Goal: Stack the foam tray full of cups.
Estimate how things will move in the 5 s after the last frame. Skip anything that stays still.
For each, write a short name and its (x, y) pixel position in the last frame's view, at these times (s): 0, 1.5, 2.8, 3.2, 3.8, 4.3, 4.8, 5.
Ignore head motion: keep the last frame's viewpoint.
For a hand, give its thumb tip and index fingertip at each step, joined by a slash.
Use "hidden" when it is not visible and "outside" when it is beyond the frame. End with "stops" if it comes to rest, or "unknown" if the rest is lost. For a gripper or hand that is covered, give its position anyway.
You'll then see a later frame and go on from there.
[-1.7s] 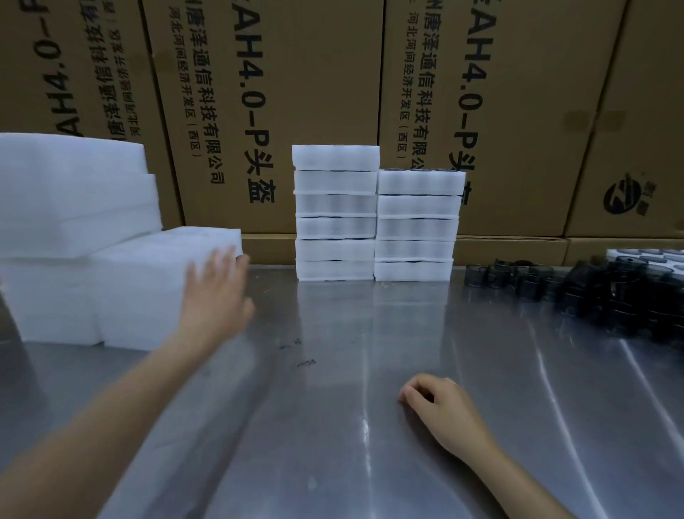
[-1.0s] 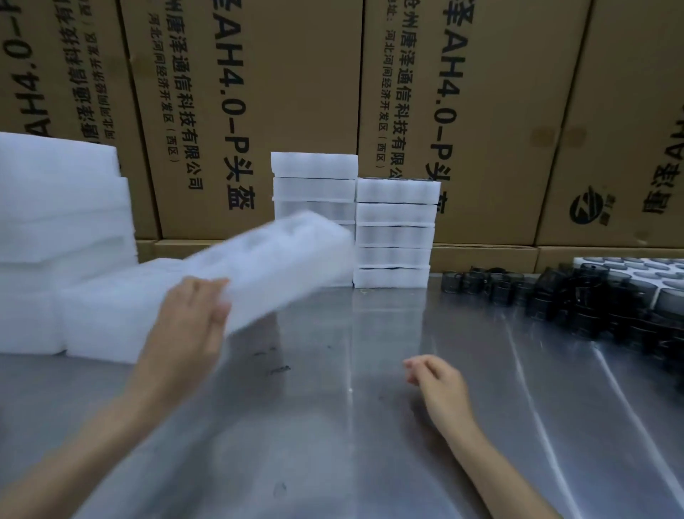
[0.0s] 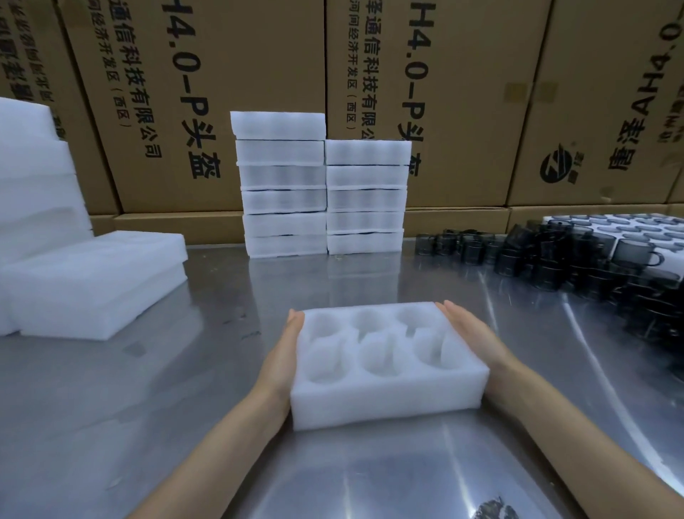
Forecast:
white foam tray with six pockets: (385, 358) (406, 355) stops
smoky glass cup: hidden hidden hidden (399, 271) (366, 296) (351, 306) (347, 312) (349, 315)

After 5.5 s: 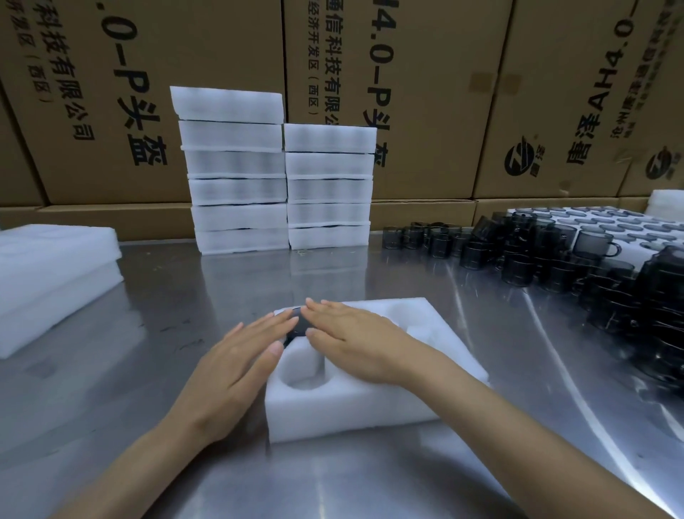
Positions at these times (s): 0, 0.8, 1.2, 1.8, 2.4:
smoky glass cup: (298, 322) (310, 309) stops
smoky glass cup: (518, 270) (514, 271) (512, 266) (487, 276) (362, 297)
left hand: (278, 346)/(301, 313) (293, 335)/(306, 296) (294, 335)/(307, 296) (293, 339)/(310, 302) (288, 349)/(317, 310)
right hand: (310, 326)/(298, 305) (501, 283)/(522, 266) (508, 281)/(519, 264) (493, 269)/(494, 272) (376, 295)/(361, 296)

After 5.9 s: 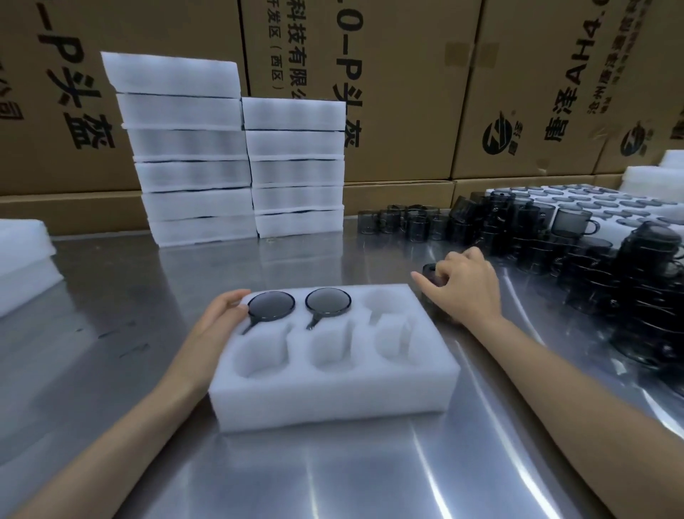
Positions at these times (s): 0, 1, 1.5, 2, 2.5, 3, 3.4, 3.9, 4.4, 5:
smoky glass cup: (436, 278) (385, 289) (386, 293) (385, 304) stops
smoky glass cup: hidden (604, 293) (604, 293) (604, 293) (570, 296) (542, 299) (448, 307) (215, 322) (235, 345) (243, 365)
left hand: (253, 298)/(260, 287) (243, 302)/(254, 293) (317, 289)/(329, 247) (373, 331)/(383, 301) (347, 391)/(354, 365) (303, 361)/(313, 355) (240, 331)/(267, 328) (207, 323)/(225, 302) (214, 326)/(244, 311) (231, 378)/(259, 319)
right hand: (415, 274)/(446, 292) (408, 298)/(391, 297) (407, 303)/(379, 271) (405, 316)/(377, 286) (523, 301)/(558, 276) (481, 303)/(489, 288) (437, 297)/(441, 284) (217, 344)/(222, 303) (211, 378)/(221, 344) (250, 369)/(260, 308)

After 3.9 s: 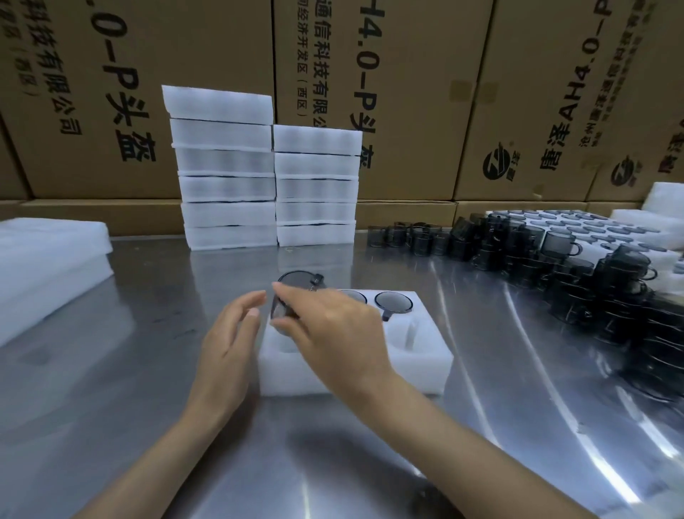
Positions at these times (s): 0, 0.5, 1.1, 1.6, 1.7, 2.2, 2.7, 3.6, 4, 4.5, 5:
smoky glass cup: (296, 294) (296, 316) (298, 333) stops
smoky glass cup: (569, 302) (569, 302) (569, 302) (569, 302) (569, 302) (564, 296) (488, 302) (352, 323) (354, 326) (350, 335) (357, 333)
left hand: (260, 308)/(270, 293) (264, 311)/(288, 300) (284, 346)/(300, 306) (275, 342)/(286, 303) (267, 325)/(270, 302) (259, 353)/(274, 347) (260, 353)/(279, 347) (252, 346)/(274, 323) (298, 338)/(320, 294) (344, 374)/(360, 342) (346, 370)/(347, 332)
right hand: (272, 322)/(278, 290) (263, 349)/(272, 323) (292, 345)/(297, 299) (402, 263)/(383, 255) (464, 264)/(453, 253) (530, 296)/(555, 288) (477, 297)/(485, 303) (350, 335)/(363, 342) (367, 319)/(362, 282) (361, 334)/(348, 305) (384, 303)/(374, 285)

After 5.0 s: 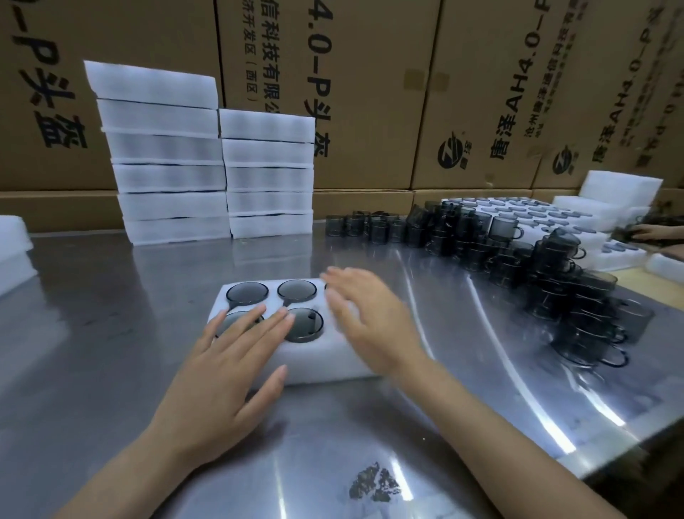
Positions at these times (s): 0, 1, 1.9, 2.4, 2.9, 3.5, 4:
smoky glass cup: (549, 258) (532, 251) (357, 311) (354, 313) (356, 313) (354, 320) (357, 321)
left hand: (287, 361)/(292, 323) (240, 321)/(265, 308) (261, 340)/(280, 324) (277, 349)/(293, 336) (327, 360)/(336, 297) (358, 368)/(354, 327) (265, 313)/(248, 272)
right hand: (328, 291)/(321, 274) (508, 252)/(504, 243) (364, 322)/(360, 321) (363, 327)/(357, 331) (377, 312)/(360, 268) (359, 327)/(337, 295) (389, 302)/(371, 308)

